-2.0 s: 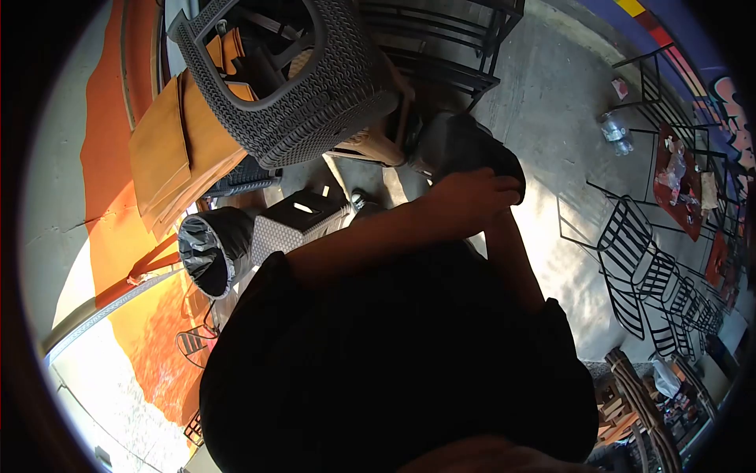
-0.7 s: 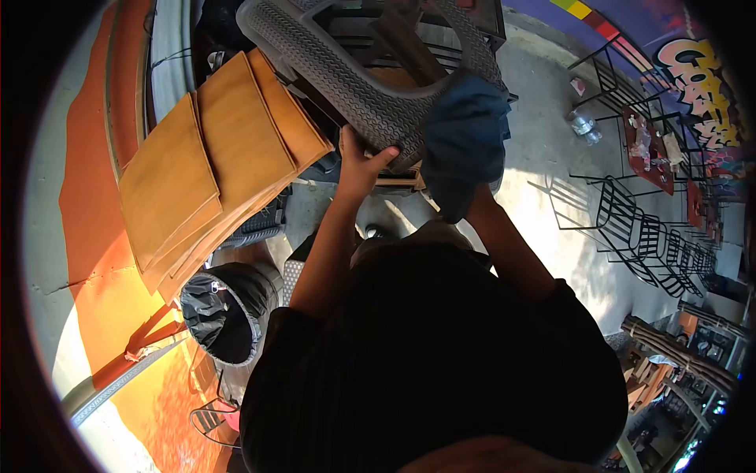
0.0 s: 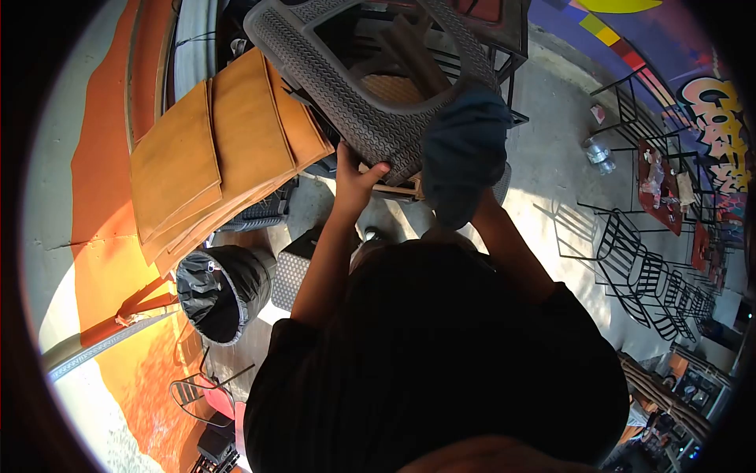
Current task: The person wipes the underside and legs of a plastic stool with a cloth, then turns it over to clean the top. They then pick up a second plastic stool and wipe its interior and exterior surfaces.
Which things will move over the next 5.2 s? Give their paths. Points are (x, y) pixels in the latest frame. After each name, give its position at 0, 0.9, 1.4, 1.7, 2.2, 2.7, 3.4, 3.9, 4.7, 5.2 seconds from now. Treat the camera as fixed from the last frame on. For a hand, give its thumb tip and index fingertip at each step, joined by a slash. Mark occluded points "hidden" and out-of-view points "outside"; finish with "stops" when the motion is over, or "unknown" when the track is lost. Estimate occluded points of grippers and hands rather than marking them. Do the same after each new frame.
dark gray woven plastic stool: (372, 71) (383, 88) (309, 97) (302, 97) (297, 100) (296, 99) (290, 102) (285, 94) (280, 102) (291, 108)
dark blue cloth: (464, 148) (508, 133) (448, 122) (421, 113) (424, 116) (397, 130) (377, 125) (293, 127) (313, 147) (464, 92)
left hand: (391, 166)/(361, 133) (351, 162)/(362, 140) (306, 157)/(304, 146) (311, 154)/(310, 142) (320, 156)/(316, 139) (323, 156)/(316, 141) (306, 174)/(298, 167) (311, 173)/(297, 167) (320, 179)/(308, 160) (316, 169)/(305, 156)
right hand: (451, 161)/(448, 138) (491, 137)/(492, 136) (434, 123)/(430, 108) (394, 145)/(390, 119) (411, 118)/(409, 97) (383, 136)/(382, 113) (355, 136)/(351, 121) (272, 131)/(272, 124) (305, 163)/(294, 148) (448, 80)/(435, 53)

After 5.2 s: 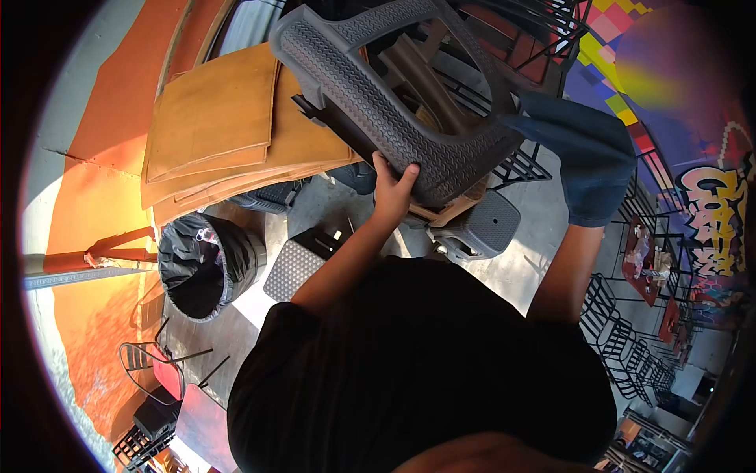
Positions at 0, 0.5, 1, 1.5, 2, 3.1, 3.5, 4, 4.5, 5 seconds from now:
dark gray woven plastic stool: (396, 101) (409, 94) (414, 93) (409, 94) (399, 94) (446, 116) (460, 115) (479, 126) (480, 121) (476, 113)
dark blue cloth: (585, 151) (513, 172) (530, 155) (510, 153) (508, 117) (498, 162) (469, 193) (572, 143) (552, 147) (532, 153)
left hand: (415, 164)/(397, 149) (404, 159)/(383, 144) (393, 154)/(379, 135) (383, 163)/(370, 141) (392, 159)/(375, 135) (354, 119)/(364, 113) (460, 168)/(448, 141) (462, 175)/(444, 168) (466, 171)/(448, 164) (473, 171)/(456, 162)
right hand: (577, 140)/(576, 119) (490, 181)/(500, 153) (516, 144)/(525, 120) (489, 144)/(504, 119) (496, 106)/(497, 95) (513, 145)/(506, 135) (466, 183)/(471, 167) (556, 124)/(567, 114) (531, 156)/(538, 144) (507, 163)/(512, 150)

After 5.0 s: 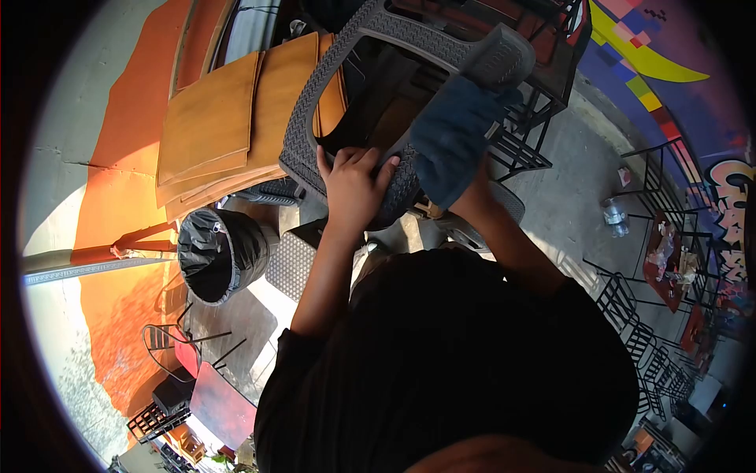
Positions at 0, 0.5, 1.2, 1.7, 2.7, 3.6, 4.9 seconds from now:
dark gray woven plastic stool: (396, 101) (380, 105) (372, 119) (381, 113) (430, 137) (436, 120) (420, 82)
dark blue cloth: (455, 136) (436, 138) (431, 145) (475, 125) (553, 164) (543, 173) (484, 215)
left hand: (395, 163)/(380, 155) (382, 172)/(370, 162) (369, 180)/(358, 173) (373, 185)/(362, 178) (394, 192)/(375, 185) (362, 181)/(388, 150) (410, 70)/(414, 54)
right hand: (426, 151)/(423, 136) (412, 156)/(408, 134) (408, 154)/(404, 132) (451, 123)/(457, 107) (545, 152)/(547, 138) (526, 166)/(534, 154) (468, 199)/(496, 192)

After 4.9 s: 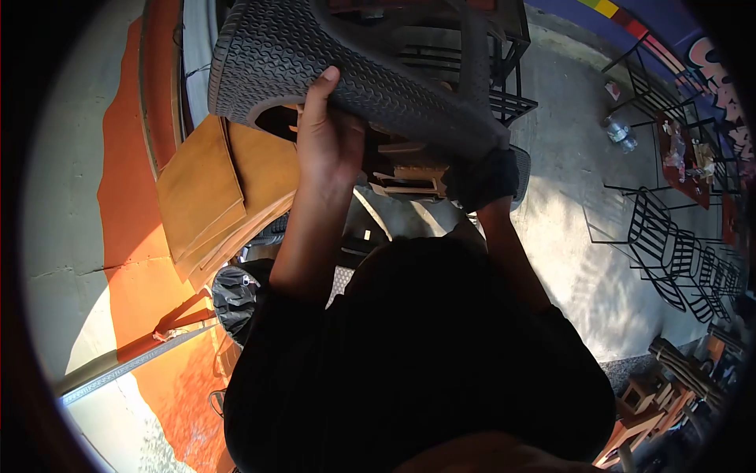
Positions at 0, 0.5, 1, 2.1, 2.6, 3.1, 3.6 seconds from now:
dark gray woven plastic stool: (360, 77) (396, 53) (413, 56) (417, 65) (394, 78) (392, 84) (324, 101)
dark blue cloth: (482, 180) (567, 139) (518, 125) (526, 117) (517, 103) (500, 152) (445, 149)
left hand: (333, 72)/(337, 55) (361, 42)/(356, 30) (453, 44)/(420, 29) (476, 104)/(444, 76) (481, 153)/(445, 113) (456, 168)/(429, 132) (311, 212)/(293, 143)
right hand: (460, 170)/(485, 152) (531, 147)/(531, 134) (496, 135)/(492, 120) (513, 99)/(508, 101) (513, 78)/(509, 79) (498, 137)/(490, 134) (448, 134)/(442, 125)

